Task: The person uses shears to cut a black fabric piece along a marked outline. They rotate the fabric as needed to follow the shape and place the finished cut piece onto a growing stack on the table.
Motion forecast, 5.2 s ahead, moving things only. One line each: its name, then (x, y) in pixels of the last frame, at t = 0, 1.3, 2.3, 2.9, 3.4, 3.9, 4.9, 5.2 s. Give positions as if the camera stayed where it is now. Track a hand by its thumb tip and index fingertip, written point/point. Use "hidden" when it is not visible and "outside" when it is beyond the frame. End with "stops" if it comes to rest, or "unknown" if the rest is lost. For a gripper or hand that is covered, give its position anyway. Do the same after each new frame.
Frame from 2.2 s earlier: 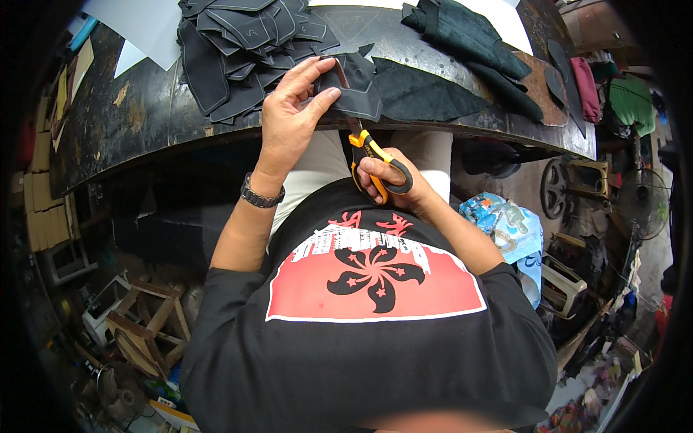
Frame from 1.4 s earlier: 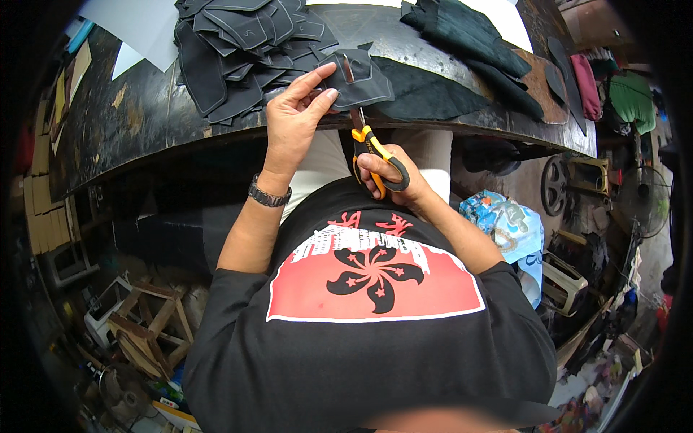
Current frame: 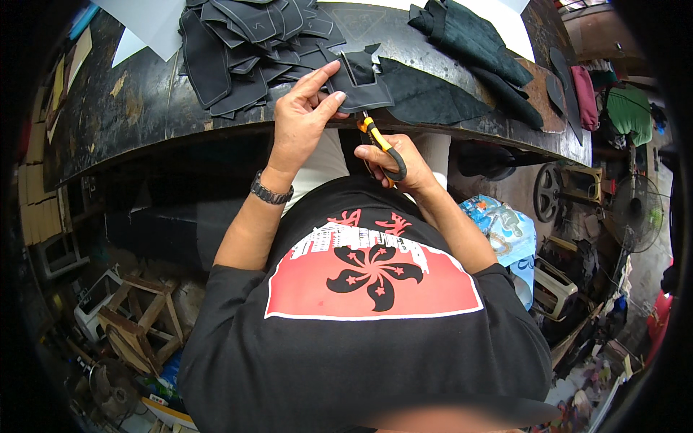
yellow and black shears: (369, 128) (421, 104) (456, 97) (466, 99) (444, 102) (445, 103) (471, 110) (469, 110)
small black fabric piece with marked outline: (357, 84) outside outside outside outside outside hidden hidden
large black fabric piece with marked outline: (428, 96) (428, 96) (428, 96) (428, 96) (403, 73) (411, 78) (414, 114) (404, 99)
left hand: (343, 95)/(338, 64) (256, 10)/outside (364, 82)/(368, 53) (398, 113)/(418, 94) (376, 70)/(383, 46) (387, 86)/(395, 64) (399, 122)/(383, 62) (388, 115)/(338, 59)
right hand: (353, 149)/(371, 162) (403, 128)/(402, 139) (438, 106)/(434, 124) (445, 110)/(440, 123) (420, 117)/(418, 125) (424, 113)/(416, 124) (438, 127)/(436, 130) (438, 124)/(435, 129)

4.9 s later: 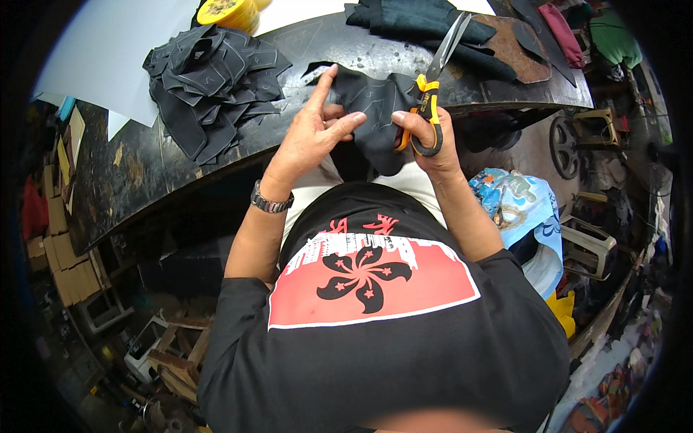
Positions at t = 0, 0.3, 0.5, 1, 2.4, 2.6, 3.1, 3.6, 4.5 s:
yellow and black shears: (428, 87) (428, 87) (420, 86) (414, 87) (374, 136) (374, 139) (377, 139) (375, 154) (371, 156)
large black fabric piece with marked outline: (370, 110) (356, 99) (350, 102) (326, 78) (344, 61) (339, 67) (320, 85) (302, 103) (289, 107)
left hand: (360, 122)/(331, 70) (347, 119)/(290, 82) (351, 127)/(293, 86) (352, 96)/(317, 52) (344, 83)/(313, 45) (337, 92)/(300, 43) (314, 101)/(310, 82) (323, 114)/(321, 70) (318, 118)/(318, 67)
right hand: (399, 114)/(400, 118) (400, 112)/(401, 117) (393, 111)/(394, 116) (388, 114)/(391, 117) (368, 158)/(367, 171) (374, 159)/(372, 175) (363, 169)/(375, 171) (376, 184)/(379, 184) (372, 187)/(379, 186)

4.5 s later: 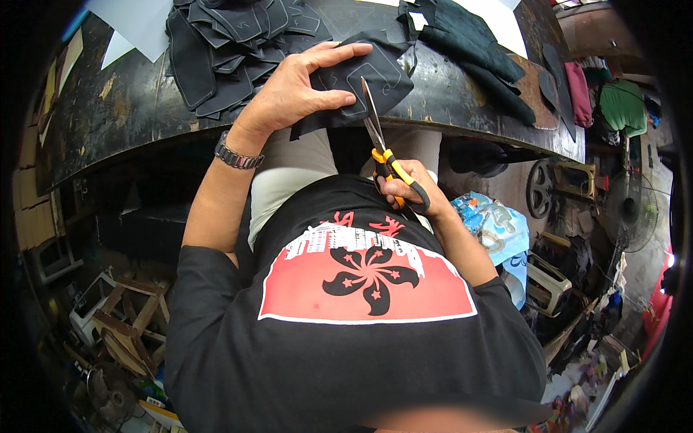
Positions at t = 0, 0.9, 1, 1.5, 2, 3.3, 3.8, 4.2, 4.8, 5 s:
large black fabric piece with marked outline: (358, 82) (362, 84) (361, 84) (357, 96) (350, 99) (365, 104) (365, 107) (367, 108) (364, 112) (364, 114)
left hand: (350, 103)/(369, 51) (351, 105)/(370, 55) (347, 103)/(365, 54) (347, 111)/(370, 59) (336, 106)/(363, 63) (355, 93)/(368, 49) (362, 100)/(368, 50) (362, 96)/(362, 51) (358, 99)/(362, 48) (357, 101)/(360, 54)
right hand: (378, 186)/(382, 186) (378, 190)/(386, 194) (377, 191)/(385, 194) (383, 179)/(385, 189) (379, 189)/(388, 197) (389, 170)/(384, 192) (376, 169)/(377, 187) (367, 170)/(371, 183) (379, 165)/(376, 179) (375, 170)/(382, 185)

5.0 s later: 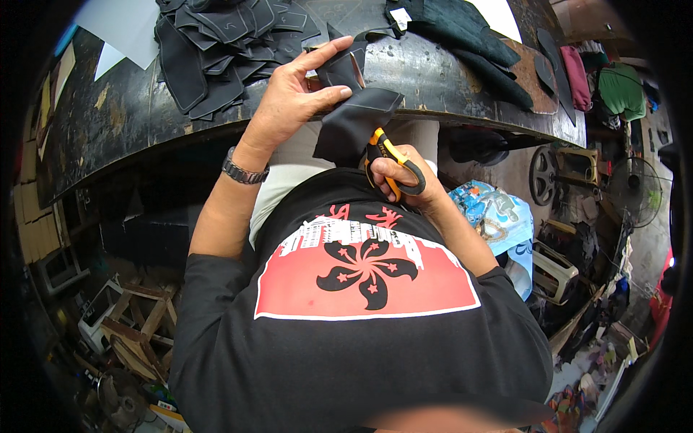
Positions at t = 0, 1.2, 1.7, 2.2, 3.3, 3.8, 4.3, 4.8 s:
yellow and black shears: (378, 137) (379, 147) (383, 140) (374, 132) (377, 135) (390, 145) (418, 139) (380, 143)
large black fabric piece with marked outline: (355, 106) (356, 99) (364, 85) (370, 82) (368, 86) (365, 96) (333, 101) (317, 103)
left hand: (347, 93)/(348, 46) (344, 99)/(360, 41) (355, 79)/(347, 32) (362, 86)/(350, 38) (362, 89)/(352, 43) (329, 95)/(354, 75) (296, 88)/(329, 74) (304, 95)/(326, 85)
right hand: (370, 162)/(379, 176) (395, 162)/(382, 186) (381, 164)/(381, 185) (369, 158)/(367, 167) (363, 163)/(367, 176) (397, 175)/(376, 153) (435, 171)/(421, 177) (406, 165)/(394, 182)

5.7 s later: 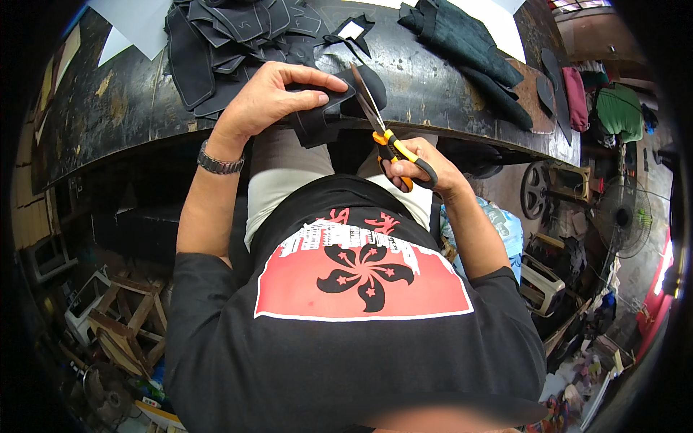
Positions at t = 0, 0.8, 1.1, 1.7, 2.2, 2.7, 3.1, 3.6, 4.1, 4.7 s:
yellow and black shears: (384, 136) (389, 145) (388, 145) (381, 135) (405, 89) (427, 91) (418, 95) (401, 130) (385, 132) (395, 149)
large black fabric piece with marked outline: (334, 106) (334, 109) (332, 110) (335, 107) (361, 114) (354, 89) (357, 89) (352, 88) (344, 77) (336, 60)
left hand: (325, 99)/(341, 88) (326, 97)/(345, 86) (324, 93)/(345, 83) (331, 93)/(351, 86) (361, 122)/(381, 50) (353, 72)/(371, 17) (344, 69)/(354, 42) (338, 67)/(348, 40) (369, 81)/(369, 51) (387, 81)/(392, 53)
right hand: (386, 168)/(390, 172) (388, 176)/(397, 177) (385, 178)/(397, 181) (376, 165)/(390, 172) (377, 123)/(381, 119) (392, 116)/(391, 117) (385, 117)/(387, 120) (405, 139)/(387, 164) (378, 157)/(383, 174) (389, 177)/(383, 181)

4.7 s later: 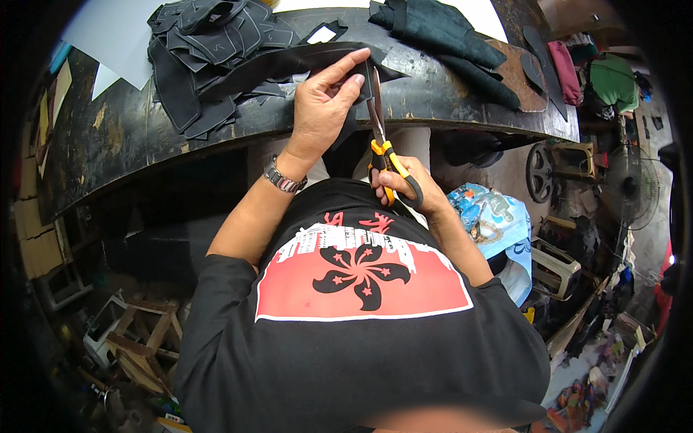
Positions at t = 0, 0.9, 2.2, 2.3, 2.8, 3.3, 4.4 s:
large black fabric piece with marked outline: (309, 67) (302, 78) (295, 75) (296, 75) (303, 82) (300, 80) (316, 81)
left hand: (361, 80)/(362, 52) (363, 99)/(358, 62) (360, 98)/(351, 56) (360, 98)/(351, 55) (368, 109)/(356, 65) (367, 108)/(355, 63) (370, 125)/(366, 78)
right hand: (377, 175)/(373, 179) (375, 167)/(372, 174) (366, 173)/(374, 183) (366, 173)/(374, 183) (371, 160)/(376, 172) (371, 166)/(378, 178) (379, 156)/(382, 170)

